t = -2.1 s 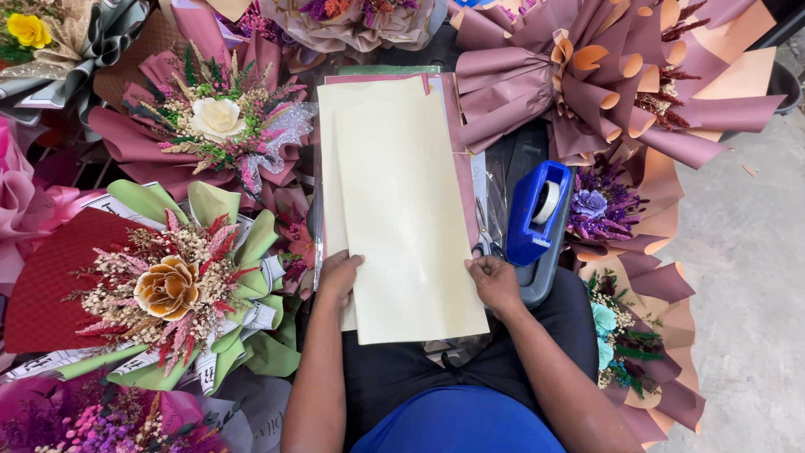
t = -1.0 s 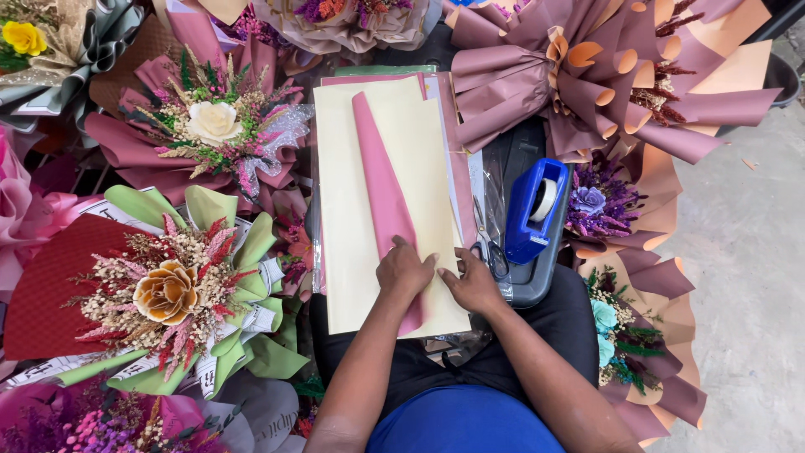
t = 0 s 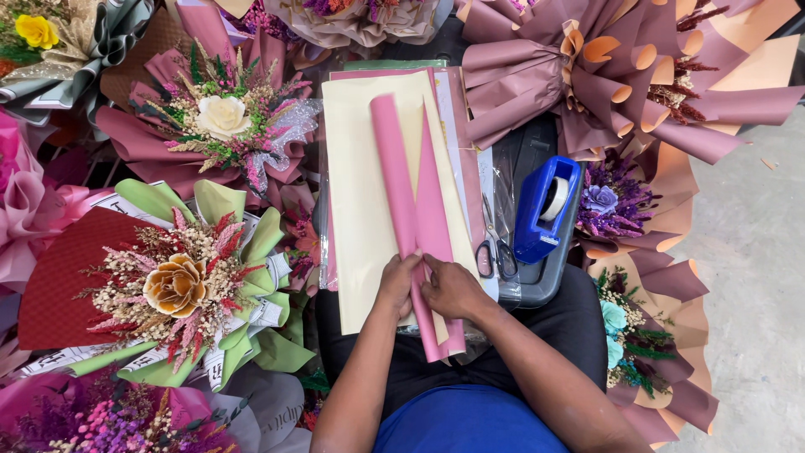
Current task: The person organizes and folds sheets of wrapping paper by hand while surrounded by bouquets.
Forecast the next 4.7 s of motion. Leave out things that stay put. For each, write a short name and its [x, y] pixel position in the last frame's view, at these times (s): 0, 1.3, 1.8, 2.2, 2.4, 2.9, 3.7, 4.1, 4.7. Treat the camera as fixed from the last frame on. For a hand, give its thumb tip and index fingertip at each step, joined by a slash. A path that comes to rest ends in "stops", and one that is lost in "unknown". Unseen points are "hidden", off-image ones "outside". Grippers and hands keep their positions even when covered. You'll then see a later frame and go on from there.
pink and cream wrapping paper sheet: [418, 226] [442, 171] [452, 158] [450, 158] [452, 157] [466, 162] [470, 173] [466, 155] [460, 158]
left hand: [420, 250]/[416, 252] [443, 215]/[431, 211] [461, 215]/[443, 209] [464, 213]/[450, 207] [463, 212]/[452, 210] [483, 222]/[465, 216] [469, 217]/[458, 222] [480, 200]/[461, 203] [466, 188]/[455, 200]
right hand: [423, 290]/[422, 261] [448, 234]/[457, 230] [457, 224]/[470, 233] [459, 230]/[473, 234] [458, 233]/[471, 228] [476, 203]/[490, 204] [471, 207]/[488, 203] [473, 179]/[490, 179] [459, 179]/[480, 175]

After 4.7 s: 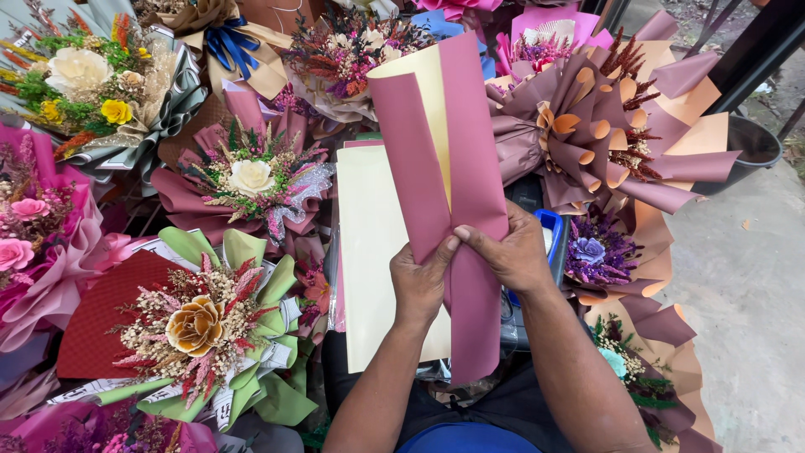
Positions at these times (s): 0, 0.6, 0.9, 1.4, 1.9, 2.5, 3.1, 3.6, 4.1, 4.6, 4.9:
pink and cream wrapping paper sheet: [453, 208] [449, 215] [417, 270] [410, 291] [413, 291] [408, 291] [409, 290] [408, 287] [414, 294] stops
left hand: [459, 232]/[451, 242] [461, 237]/[445, 237] [412, 239]/[396, 235] [406, 265]/[397, 236] [422, 262]/[416, 237] [422, 239]/[416, 219] [416, 208]/[407, 189] [406, 272]/[410, 267] [395, 286]/[412, 277] [385, 315]/[414, 294] [395, 324]/[420, 306]
right hand: [453, 224]/[470, 221] [458, 212]/[472, 184] [438, 273]/[459, 229] [414, 312]/[407, 291] [407, 318]/[402, 295] [405, 321]/[397, 297] [405, 322]/[396, 297] [406, 321]/[398, 296] [412, 272]/[403, 262] [415, 268]/[394, 256] [419, 264]/[393, 258]

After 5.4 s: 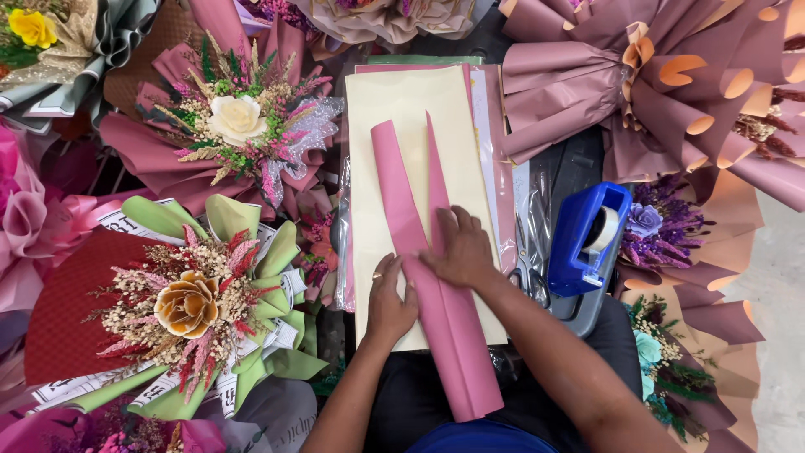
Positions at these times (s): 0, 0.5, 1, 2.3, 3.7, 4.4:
pink and cream wrapping paper sheet: [435, 267] [434, 268] [414, 270] [446, 276] [445, 268] [440, 200]
left hand: [408, 285]/[402, 258] [404, 280]/[376, 261] [340, 274]/[334, 261] [441, 301]/[430, 264] [438, 233]/[430, 223] [466, 245]/[448, 235]
right hand: [421, 253]/[440, 210] [485, 231]/[484, 214] [486, 255]/[486, 241] [467, 260]/[476, 261] [450, 229]/[447, 221] [453, 189]/[465, 183]

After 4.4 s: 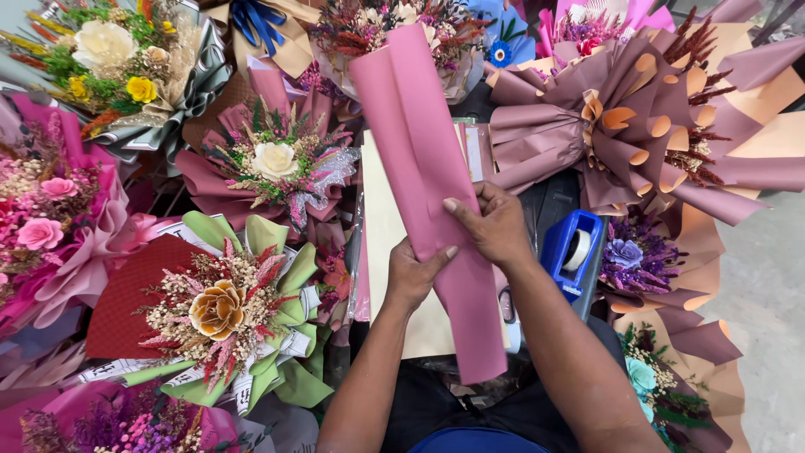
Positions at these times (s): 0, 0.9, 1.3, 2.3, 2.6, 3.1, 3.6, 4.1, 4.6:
pink and cream wrapping paper sheet: [436, 211] [421, 215] [426, 220] [446, 287] [449, 286] [458, 292] [445, 278] [457, 278] [459, 275]
left hand: [458, 248]/[444, 241] [382, 243]/[415, 251] [440, 237]/[424, 232] [435, 260]/[418, 258] [437, 266]/[406, 249] [457, 278]/[438, 254] [437, 258]/[415, 235] [428, 254]/[401, 231] [429, 254]/[401, 232]
right hand: [447, 202]/[457, 199] [453, 188]/[457, 205] [433, 191]/[438, 177] [460, 296]/[460, 272] [465, 298]/[460, 273] [512, 336]/[511, 321] [571, 354]/[600, 329] [585, 357]/[602, 349] [591, 420]/[608, 421]

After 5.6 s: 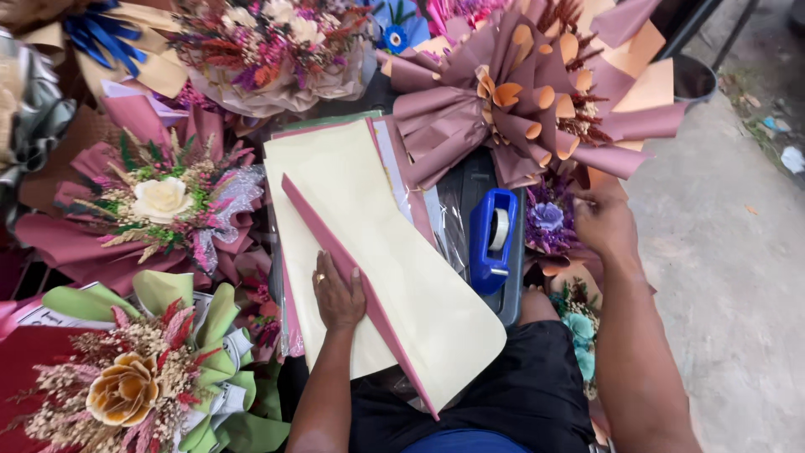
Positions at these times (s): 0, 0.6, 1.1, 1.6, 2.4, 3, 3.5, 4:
pink and cream wrapping paper sheet: [390, 279] [389, 278] [389, 277] [391, 276] [377, 272] [375, 232] [374, 240] [373, 240]
left hand: [357, 269]/[326, 250] [358, 270]/[326, 251] [357, 266]/[325, 250] [357, 264]/[325, 249] [342, 256]/[310, 264] [348, 234]/[332, 237] [391, 347]/[346, 320] [411, 356]/[387, 329]
right hand: [575, 202]/[574, 193] [530, 298]/[546, 279] [476, 422]/[500, 422] outside/[420, 447] outside outside outside [461, 420]/[481, 421]

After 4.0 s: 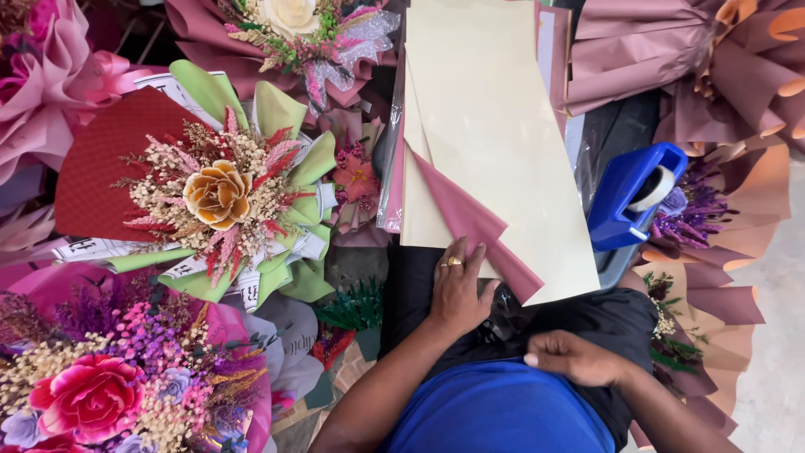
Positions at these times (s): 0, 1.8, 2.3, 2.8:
right hand: [527, 359]/[544, 367] [532, 339]/[521, 345] [524, 321]/[510, 318] [509, 318]/[487, 299]

